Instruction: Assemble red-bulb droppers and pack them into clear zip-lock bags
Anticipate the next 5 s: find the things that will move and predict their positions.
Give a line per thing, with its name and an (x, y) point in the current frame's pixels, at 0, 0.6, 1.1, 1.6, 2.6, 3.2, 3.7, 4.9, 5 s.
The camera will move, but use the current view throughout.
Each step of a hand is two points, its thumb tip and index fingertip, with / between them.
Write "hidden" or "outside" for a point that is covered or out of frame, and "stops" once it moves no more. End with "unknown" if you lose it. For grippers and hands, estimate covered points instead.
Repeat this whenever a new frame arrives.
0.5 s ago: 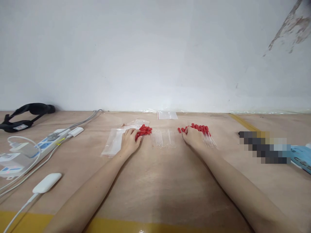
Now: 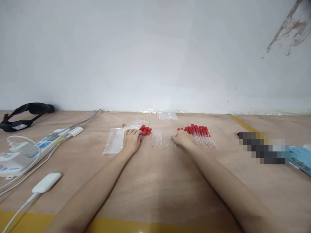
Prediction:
red rubber bulb: hidden (136, 130) (158, 154) (162, 152) (162, 158) (161, 160) (178, 130) hidden hidden
clear dropper tube: hidden (177, 134) (177, 149) (172, 153) (171, 158) (168, 159) (184, 136) hidden hidden
left hand: (140, 134)/(142, 134) (136, 133)/(138, 128) (162, 154)/(160, 155) (163, 154)/(162, 152) (164, 158)/(166, 160) (165, 161)/(165, 161) (148, 140)/(146, 135) (139, 136)/(137, 136) (139, 135)/(137, 136)
right hand: (173, 136)/(176, 138) (177, 135)/(179, 138) (179, 150)/(178, 152) (175, 156)/(173, 155) (174, 158)/(170, 159) (169, 158)/(169, 164) (183, 136)/(181, 140) (175, 137)/(176, 138) (176, 137)/(176, 138)

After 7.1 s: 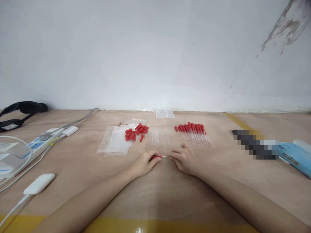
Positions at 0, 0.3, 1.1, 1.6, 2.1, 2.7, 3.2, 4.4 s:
red rubber bulb: (157, 157) (156, 158) (179, 126) hidden hidden hidden hidden hidden
clear dropper tube: (167, 157) (165, 158) (183, 132) hidden hidden hidden hidden hidden
red rubber bulb: (142, 138) (142, 138) (142, 138) (142, 138) (141, 137) (149, 144) (154, 151) (156, 157)
clear dropper tube: hidden hidden hidden hidden hidden (172, 142) (165, 152) (164, 157)
left hand: (161, 158)/(161, 160) (161, 160)/(161, 160) (156, 155)/(157, 155) (155, 152)/(155, 154) (142, 138)/(140, 139) (153, 146)/(155, 140) (159, 153)/(152, 151) (161, 158)/(161, 157)
right hand: (172, 157)/(167, 158) (169, 158)/(166, 161) (181, 129)/(184, 135) (173, 131)/(177, 135) (169, 134)/(170, 136) (174, 145)/(172, 143) (169, 156)/(166, 154) (167, 156)/(165, 159)

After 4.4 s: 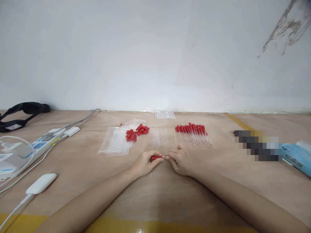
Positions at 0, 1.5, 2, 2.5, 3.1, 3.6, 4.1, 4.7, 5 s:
red rubber bulb: hidden (130, 135) (127, 129) (155, 150) (158, 150) (159, 157) (159, 159) (160, 154) (181, 125)
clear dropper tube: hidden hidden (174, 133) (169, 150) (168, 154) (169, 158) (167, 159) (167, 156) (185, 131)
left hand: (162, 159)/(162, 158) (134, 135)/(133, 131) (130, 131)/(127, 129) (159, 150)/(154, 149) (162, 153)/(159, 150) (163, 159)/(163, 159) (163, 161)/(164, 161) (162, 156)/(164, 151) (143, 139)/(142, 133)
right hand: (167, 157)/(166, 159) (173, 134)/(175, 136) (174, 135)/(174, 136) (175, 154)/(169, 151) (171, 159)/(168, 157) (173, 160)/(168, 160) (171, 159)/(169, 161) (169, 155)/(170, 162) (183, 132)/(186, 139)

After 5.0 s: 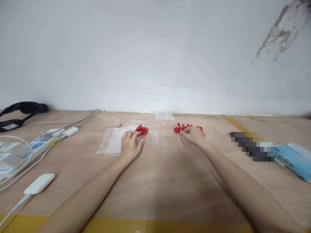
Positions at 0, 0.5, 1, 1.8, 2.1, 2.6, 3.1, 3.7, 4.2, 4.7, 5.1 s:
red rubber bulb: hidden hidden (131, 136) (149, 139) (157, 157) (157, 153) (159, 159) (157, 159) (173, 133) (198, 129) hidden
clear dropper tube: hidden hidden hidden (171, 142) (169, 152) (168, 155) (167, 160) (166, 159) (180, 140) hidden hidden
left hand: (143, 140)/(142, 134) (141, 140)/(138, 138) (136, 136)/(132, 135) (145, 140)/(147, 137) (159, 159)/(162, 158) (159, 155)/(160, 155) (161, 161)/(162, 162) (161, 162)/(161, 161) (143, 140)/(142, 137) (131, 137)/(128, 135) (132, 139)/(128, 136)
right hand: (182, 133)/(184, 140) (178, 132)/(181, 136) (165, 137)/(168, 137) (176, 145)/(174, 145) (175, 154)/(170, 153) (171, 158)/(169, 158) (172, 159)/(169, 161) (167, 159)/(168, 164) (181, 141)/(179, 145) (196, 133)/(198, 135) (174, 135)/(175, 138)

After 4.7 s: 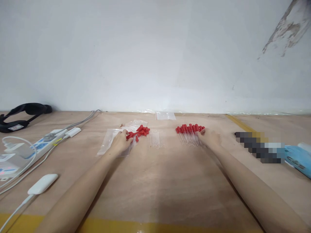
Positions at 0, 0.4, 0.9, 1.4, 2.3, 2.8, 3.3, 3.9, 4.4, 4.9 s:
red rubber bulb: (128, 134) (127, 134) (124, 134) (158, 151) (160, 158) (159, 161) (161, 153) (193, 129) hidden hidden
clear dropper tube: hidden hidden (165, 139) (170, 148) (169, 158) (168, 161) (169, 155) hidden hidden hidden
left hand: (132, 137)/(129, 135) (133, 139)/(129, 136) (125, 137)/(125, 134) (161, 152)/(162, 153) (163, 158)/(165, 160) (164, 163)/(165, 163) (160, 154)/(161, 147) (136, 137)/(135, 134) (135, 136)/(134, 137) (131, 134)/(130, 130)
right hand: (199, 133)/(201, 135) (176, 135)/(177, 137) (166, 136)/(168, 137) (175, 148)/(173, 148) (173, 159)/(168, 159) (172, 160)/(171, 163) (172, 153)/(171, 158) (192, 130)/(193, 132) (177, 138)/(179, 141) (175, 136)/(177, 138)

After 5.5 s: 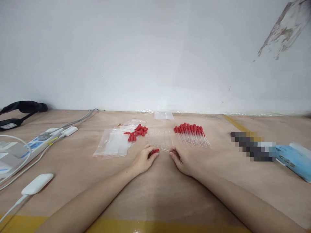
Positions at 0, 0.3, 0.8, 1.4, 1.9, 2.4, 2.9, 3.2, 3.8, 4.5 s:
red rubber bulb: (155, 151) (157, 152) (157, 155) (158, 159) (161, 146) (182, 128) hidden hidden hidden hidden
clear dropper tube: (167, 151) (165, 154) (166, 157) (165, 159) (169, 148) hidden hidden hidden hidden hidden
red rubber bulb: hidden hidden hidden hidden hidden hidden (133, 138) (133, 135) (156, 156) (158, 153)
clear dropper tube: hidden hidden hidden hidden hidden hidden hidden hidden (170, 149) (167, 155)
left hand: (158, 153)/(159, 152) (161, 154)/(161, 157) (160, 157)/(161, 159) (161, 161)/(162, 162) (153, 147)/(154, 144) (136, 138)/(134, 134) (138, 138)/(135, 138) (136, 137)/(135, 138) (155, 159)/(160, 153) (161, 155)/(162, 154)
right hand: (172, 153)/(171, 154) (169, 156)/(168, 156) (169, 158)/(169, 160) (168, 158)/(168, 161) (172, 148)/(169, 151) (182, 131)/(183, 136) (172, 135)/(175, 138) (172, 137)/(173, 139) (176, 151)/(172, 149) (170, 158)/(169, 159)

